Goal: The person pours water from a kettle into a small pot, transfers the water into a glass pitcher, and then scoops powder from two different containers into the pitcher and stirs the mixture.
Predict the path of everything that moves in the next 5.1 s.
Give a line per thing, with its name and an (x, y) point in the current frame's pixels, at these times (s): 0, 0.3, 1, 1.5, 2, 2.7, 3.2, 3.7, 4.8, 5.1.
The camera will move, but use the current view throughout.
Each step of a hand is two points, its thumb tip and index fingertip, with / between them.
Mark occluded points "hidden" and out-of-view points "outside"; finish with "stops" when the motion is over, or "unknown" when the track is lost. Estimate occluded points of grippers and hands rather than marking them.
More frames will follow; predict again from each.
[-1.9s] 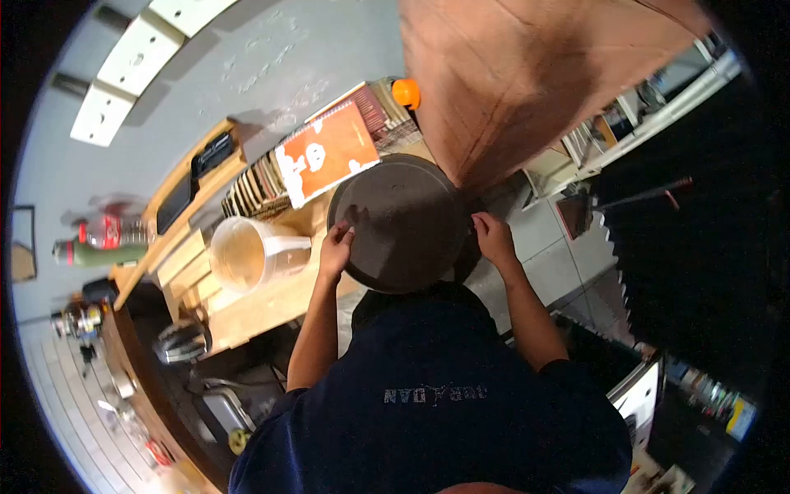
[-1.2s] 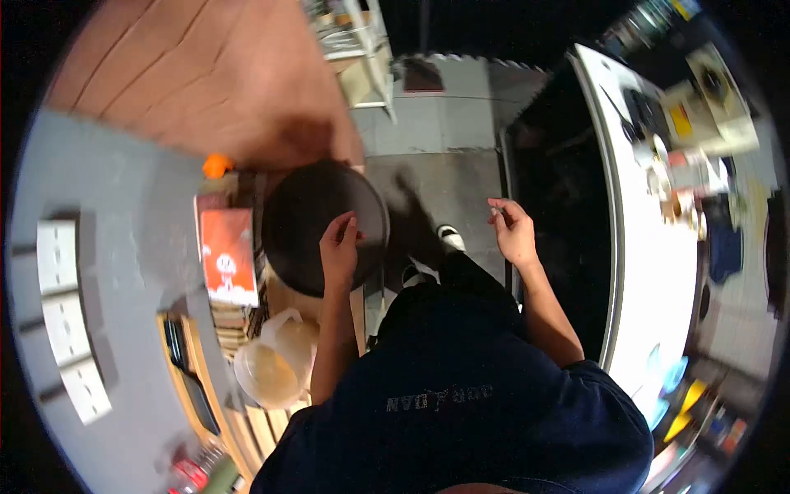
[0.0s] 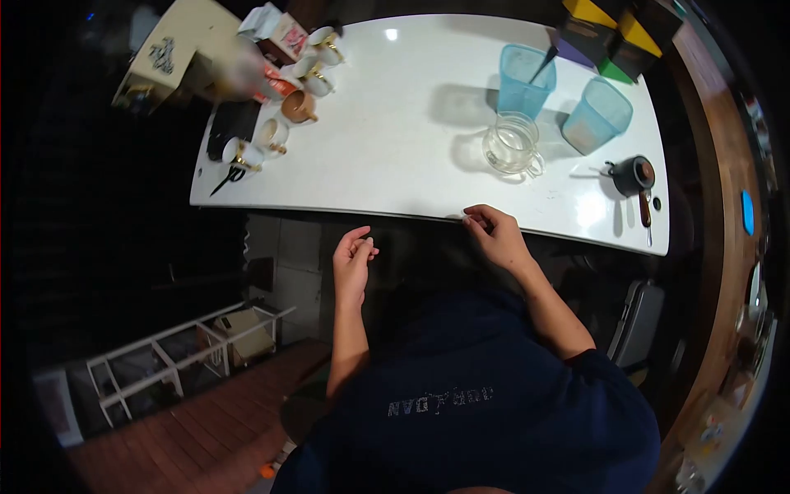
small black gooseneck pot with wooden handle: (632, 175) (632, 175) (633, 177) (634, 179) (634, 179) (634, 179) (635, 179) (636, 183) (614, 395) (599, 436)
round black pot lid with wooden knob: (643, 173) (643, 173) (645, 172) (650, 176) (653, 174) (638, 231) stops
left hand: (370, 237)/(370, 227) (370, 192)/(374, 184) (438, 156)/(443, 158) (553, 178)/(554, 178) (556, 160)/(557, 160) (610, 172)/(608, 171) (641, 200)/(630, 210) (638, 212)/(635, 214) (598, 413)/(590, 407) (582, 455)/(578, 450)
right hand: (468, 219)/(468, 211) (469, 210)/(476, 200) (648, 222)/(658, 228) (653, 206)/(653, 212) (651, 179)/(660, 171) (637, 237)/(649, 224) (666, 275)/(680, 268) (642, 347)/(651, 348) outside outside

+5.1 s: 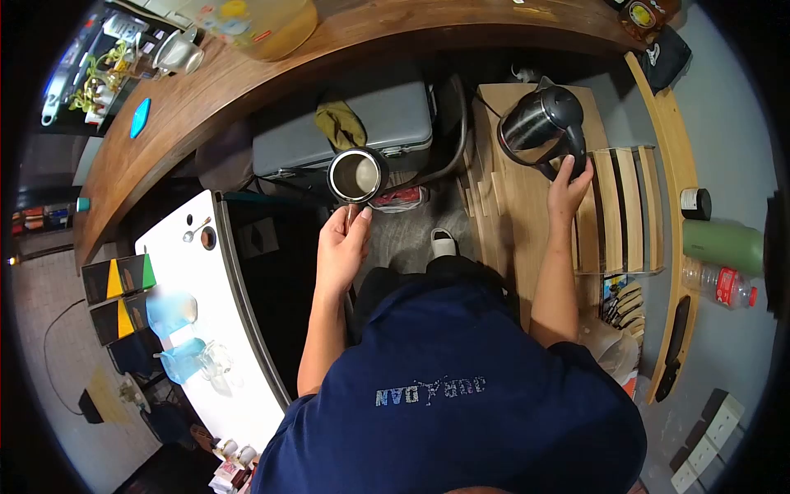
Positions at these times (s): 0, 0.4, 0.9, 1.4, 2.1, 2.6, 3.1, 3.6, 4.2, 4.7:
small black gooseneck pot with wooden handle: (358, 175) (354, 170) (318, 178) (322, 175) (315, 193) (325, 195) (331, 192) (335, 193) (337, 193) (343, 189)
steel and black electric kettle: (541, 121) (538, 126) (545, 126) (467, 160) (389, 192) (395, 192) (401, 196) (409, 199) (411, 202) (419, 199)
left hand: (369, 208)/(360, 226) (370, 199)/(365, 212) (329, 206)/(323, 222) (316, 207)/(304, 230) (308, 226)/(306, 239) (319, 224)/(318, 238) (327, 221)/(327, 233) (331, 221)/(331, 233) (333, 221)/(334, 231) (337, 217)/(337, 227)
right hand: (569, 154)/(584, 157) (565, 146)/(567, 153) (593, 153)/(588, 162) (552, 172)/(543, 154) (404, 184)/(426, 169) (404, 183)/(425, 168) (409, 188)/(430, 171) (421, 192)/(444, 180) (420, 197)/(453, 188) (434, 197)/(455, 181)

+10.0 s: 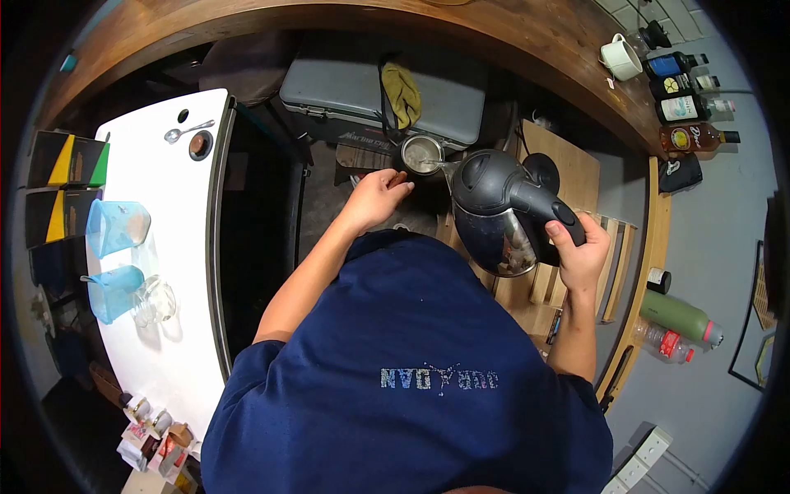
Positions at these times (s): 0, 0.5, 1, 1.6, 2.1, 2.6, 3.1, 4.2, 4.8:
small black gooseneck pot with wooden handle: (420, 157) (432, 156) (454, 163) (492, 166) (511, 168) (504, 173) (499, 172) (458, 163) (202, 208)
steel and black electric kettle: (496, 211) (504, 213) (519, 222) (559, 221) (592, 192) (572, 176) (565, 174) stops
left hand: (412, 183)/(399, 192) (421, 181)/(406, 191) (442, 186)/(426, 194) (478, 187)/(463, 194) (500, 192)/(491, 198) (495, 200)/(486, 206) (491, 199)/(480, 207) (454, 196)/(438, 212) (218, 234)/(220, 249)
right hand: (545, 221)/(554, 217) (549, 224)/(558, 223) (560, 238)/(567, 239) (606, 257)/(594, 260) (609, 227)/(598, 229) (589, 202)/(579, 206) (581, 202)/(572, 205) (586, 184)/(591, 188) (296, 108)/(304, 105)

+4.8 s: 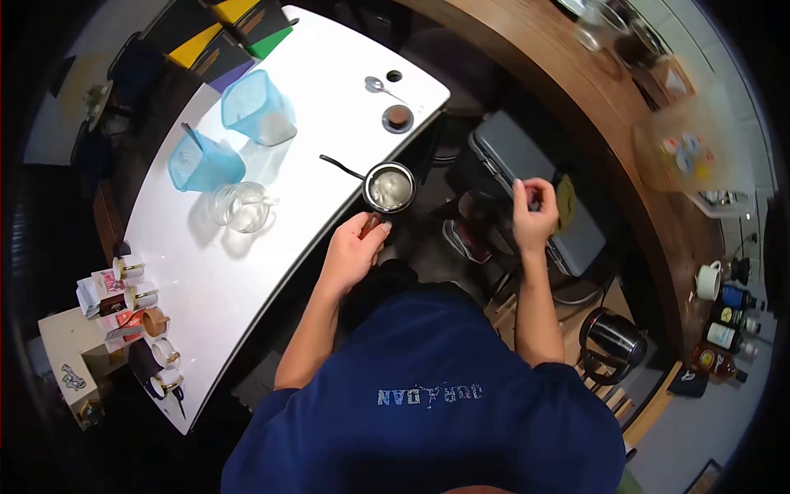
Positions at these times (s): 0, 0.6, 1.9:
small black gooseneck pot with wooden handle: (390, 188) (323, 156) (335, 138)
left hand: (389, 222)/(380, 235) (336, 185)/(333, 197) (351, 162)/(351, 173)
right hand: (519, 180)/(526, 183) (402, 119)/(405, 103) (398, 121)/(403, 105)

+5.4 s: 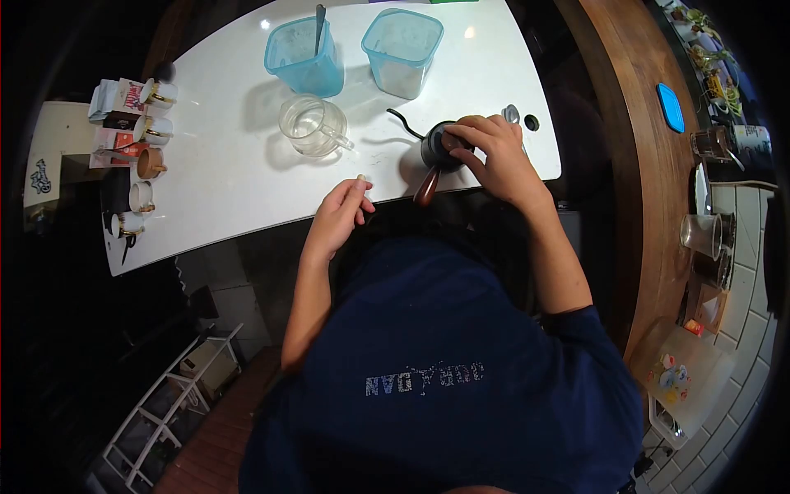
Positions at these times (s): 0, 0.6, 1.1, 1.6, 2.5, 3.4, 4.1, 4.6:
small black gooseneck pot with wooden handle: (441, 147) (441, 147) (441, 147) (441, 147) (441, 147) (449, 149) (470, 140) (480, 119)
round black pot lid with wooden knob: (449, 141) (450, 140) (451, 142) (452, 141) (455, 143) (455, 142) (476, 133) (487, 110)
right hand: (460, 150)/(452, 128) (461, 150)/(452, 129) (462, 151)/(453, 130) (461, 151)/(453, 130) (462, 150)/(459, 127) (430, 169)/(421, 184) (463, 165)/(456, 166) (483, 144)/(474, 156)

